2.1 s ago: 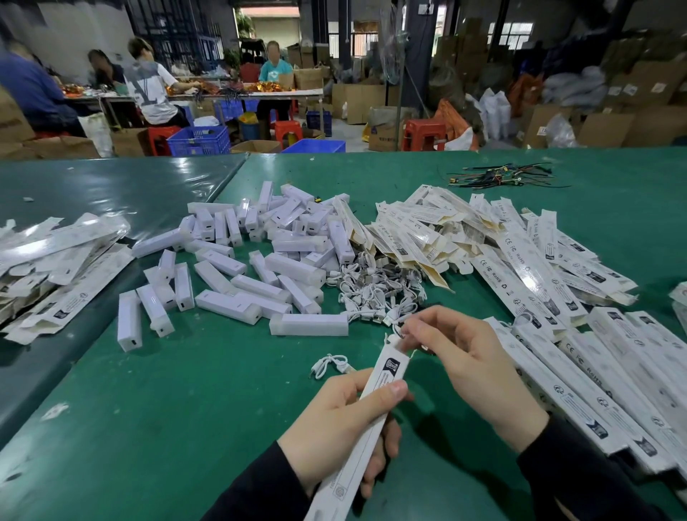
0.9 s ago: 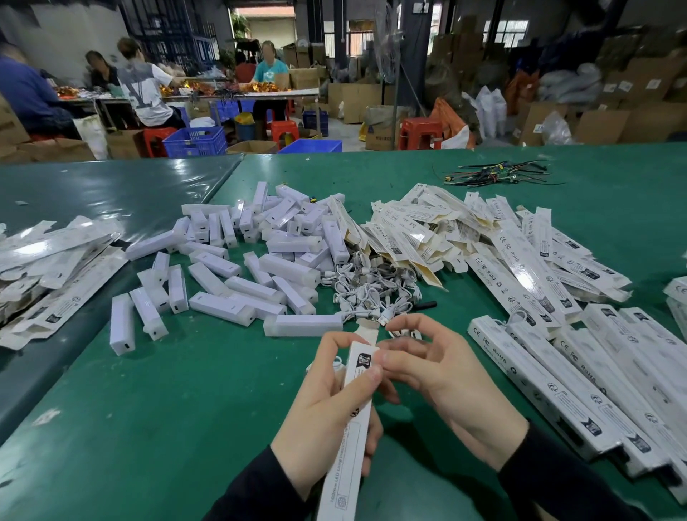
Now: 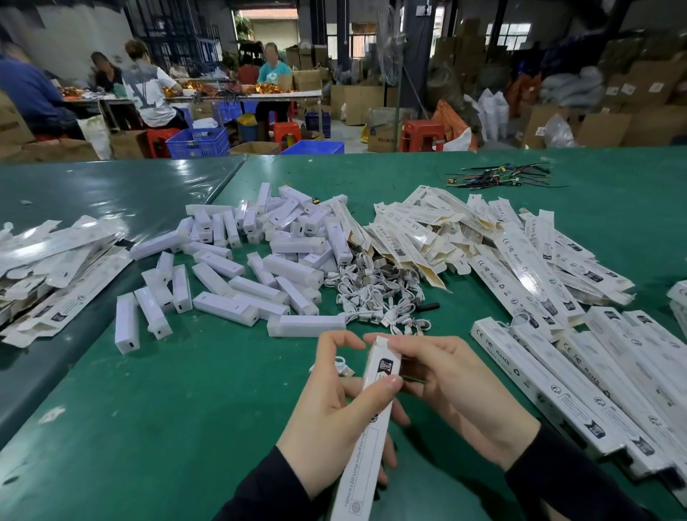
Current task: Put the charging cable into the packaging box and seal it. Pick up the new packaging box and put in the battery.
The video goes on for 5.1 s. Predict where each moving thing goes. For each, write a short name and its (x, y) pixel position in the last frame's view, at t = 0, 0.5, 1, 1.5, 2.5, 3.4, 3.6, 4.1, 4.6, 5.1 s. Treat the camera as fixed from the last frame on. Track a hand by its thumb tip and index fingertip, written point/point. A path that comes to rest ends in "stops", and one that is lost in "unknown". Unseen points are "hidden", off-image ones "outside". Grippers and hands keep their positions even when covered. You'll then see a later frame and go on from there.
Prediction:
long white printed packaging box: (367, 430) (359, 429) (359, 428) (357, 430) (337, 447) (374, 414) (374, 416) (365, 419) (559, 329) (604, 365)
left hand: (402, 384)/(370, 359) (390, 375)/(373, 354) (391, 375)/(366, 348) (394, 374)/(377, 356) (391, 386)/(406, 409) (386, 361)/(382, 325) (375, 359)/(369, 316) (366, 352)/(351, 315) (345, 341)/(332, 304) (253, 323)/(274, 316)
right hand: (389, 342)/(360, 343) (391, 346)/(365, 348) (387, 353)/(373, 336) (386, 351)/(367, 344) (384, 369)/(382, 368) (377, 347)/(372, 322) (361, 372)/(357, 319) (348, 403)/(342, 333) (530, 309)/(539, 254) (419, 328)/(407, 326)

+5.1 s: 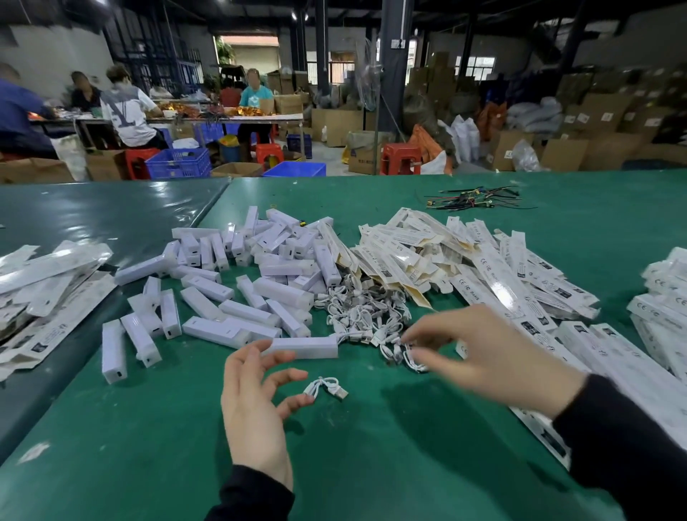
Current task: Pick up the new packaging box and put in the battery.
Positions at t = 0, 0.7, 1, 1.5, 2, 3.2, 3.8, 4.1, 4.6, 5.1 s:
long white printed packaging box: hidden (429, 237) (324, 346) (335, 392) (346, 392) (375, 453) (376, 457) (370, 455) (319, 460) (265, 381)
left hand: (249, 349)/(270, 342) (281, 343)/(289, 335) (296, 345)/(301, 317) (333, 374)/(330, 345) (324, 352)/(299, 310) (388, 423)/(382, 375) (390, 428)/(386, 377) (388, 428)/(368, 371) (371, 393)/(358, 369) (275, 336)/(279, 338)
right hand: (409, 349)/(398, 347) (453, 241)/(450, 224) (358, 372)/(348, 352) (333, 426)/(323, 410) (341, 415)/(327, 413) (378, 357)/(374, 350) (379, 350)/(360, 360) (374, 366)/(361, 371) (367, 374)/(354, 369) (309, 429)/(322, 419)

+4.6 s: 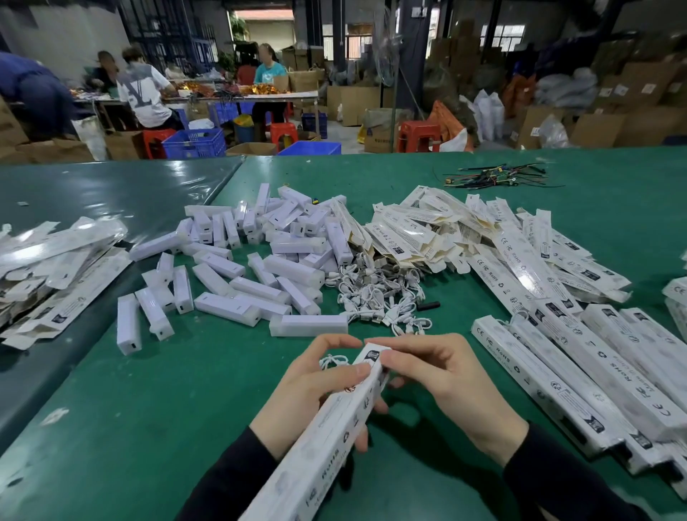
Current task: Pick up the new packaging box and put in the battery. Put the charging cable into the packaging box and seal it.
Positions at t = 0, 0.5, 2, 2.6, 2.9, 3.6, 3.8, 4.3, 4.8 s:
long white printed packaging box: (325, 435) (273, 355) (349, 417) (350, 422) (347, 424) (347, 430) (354, 434) (310, 411) (311, 417)
white rectangular battery: (309, 324) (309, 324) (408, 329) (419, 304) (417, 310) hidden hidden hidden hidden
coiled white charging cable: (334, 362) (334, 362) (334, 362) (334, 362) (334, 362) (334, 362) (336, 365) (343, 372) (367, 403)
left hand: (380, 370)/(367, 346) (282, 311)/(287, 313) (376, 368)/(380, 314) (385, 392)/(387, 335) (390, 397)/(379, 332) (382, 372)/(380, 342) (386, 379)/(384, 344) (335, 339)/(322, 325) (318, 321)/(330, 334)
right hand: (377, 351)/(364, 346) (315, 404)/(329, 395) (417, 303)/(409, 286) (431, 293)/(444, 284) (421, 297)/(432, 288) (405, 302)/(369, 347) (390, 307)/(353, 374) (352, 387)/(350, 372) (365, 390)/(379, 371)

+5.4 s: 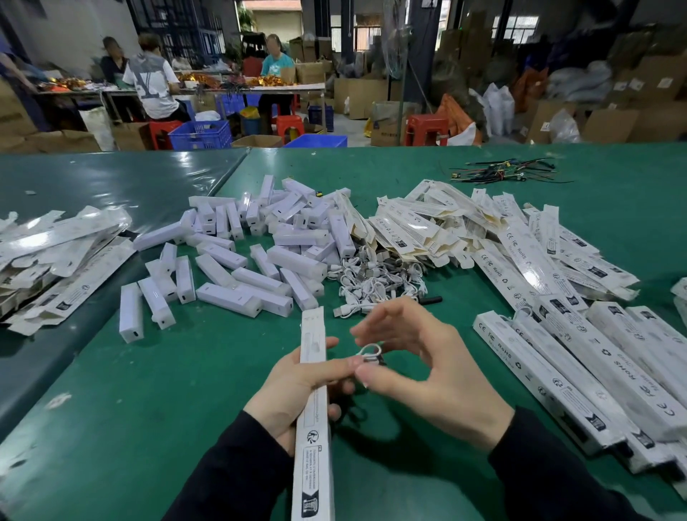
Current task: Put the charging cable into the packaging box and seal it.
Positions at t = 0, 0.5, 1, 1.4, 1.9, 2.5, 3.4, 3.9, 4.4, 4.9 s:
long white printed packaging box: (312, 417) (311, 415) (329, 432) (329, 437) (332, 436) (330, 432) (349, 413) (350, 407) (346, 424) (351, 426)
coiled white charging cable: (368, 356) (366, 355) (393, 349) (408, 368) hidden hidden hidden hidden hidden hidden
left hand: (364, 372)/(349, 341) (365, 368)/(350, 337) (391, 416)/(405, 397) (393, 423)/(409, 404) (398, 431)/(413, 408) (400, 412)/(400, 418) (391, 358)/(372, 341) (383, 355)/(378, 299) (398, 386)/(399, 332) (401, 388)/(392, 346)
right hand: (356, 369)/(368, 332) (363, 377)/(356, 350) (389, 340)/(378, 349) (391, 351)/(388, 364) (387, 365)/(370, 348) (373, 337)/(361, 380) (365, 338)/(367, 346) (389, 313)/(357, 312) (384, 324)/(373, 334) (378, 330)/(364, 344)

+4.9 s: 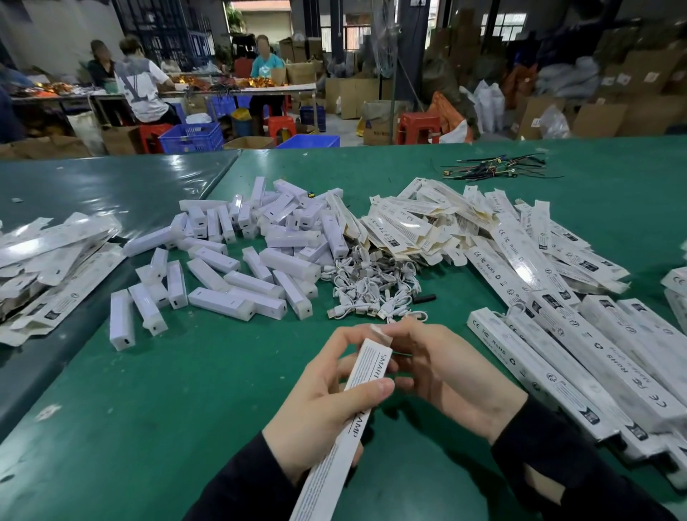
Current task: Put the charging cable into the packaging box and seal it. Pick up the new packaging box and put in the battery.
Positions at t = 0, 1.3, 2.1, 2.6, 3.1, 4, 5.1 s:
long white printed packaging box: (343, 430) (308, 387) (569, 351) (562, 351) stops
long white printed packaging box: hidden hidden hidden (387, 228) (392, 255) (363, 387) (357, 412)
left hand: (395, 388)/(385, 346) (264, 306)/(300, 303) (294, 313)/(317, 309) (295, 314)/(320, 319) (321, 324)/(337, 327) (389, 392)/(383, 350) (394, 396)/(381, 323)
right hand: (371, 330)/(358, 345) (319, 371)/(310, 337) (526, 326)/(559, 329) (398, 265)/(386, 231) (418, 285)/(414, 258) (376, 329)/(382, 295) (363, 352)/(375, 327)

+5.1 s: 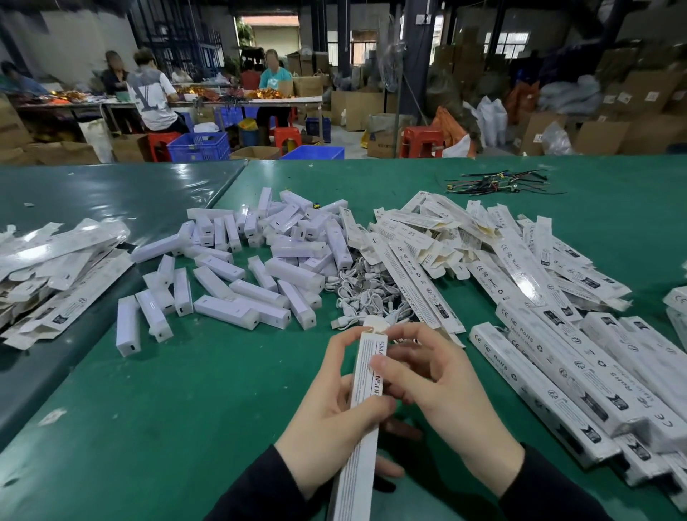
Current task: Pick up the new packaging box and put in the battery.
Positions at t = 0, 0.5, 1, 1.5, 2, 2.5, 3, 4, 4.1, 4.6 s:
long white printed packaging box: (361, 424) (369, 435) (364, 441) (328, 450) (353, 335) (302, 357) (275, 351) (305, 370) (307, 372) (329, 413)
white rectangular battery: (297, 303) (297, 303) (297, 303) (297, 303) (297, 303) hidden hidden (388, 329) (380, 338) (451, 302)
left hand: (397, 410)/(385, 336) (401, 410)/(396, 375) (411, 419)/(376, 318) (373, 402)/(392, 384) (316, 323)/(377, 397) (289, 318)/(301, 319) (254, 309)/(271, 309) (291, 318)/(315, 327) (296, 320)/(319, 330) (365, 363)/(357, 380)
right hand: (368, 364)/(379, 340) (396, 329)/(375, 359) (384, 355)/(366, 355) (389, 416)/(350, 351) (370, 366)/(356, 359) (321, 340)/(318, 374) (297, 320)/(277, 301) (401, 342)/(367, 303) (396, 338)/(360, 317) (470, 275)/(452, 293)

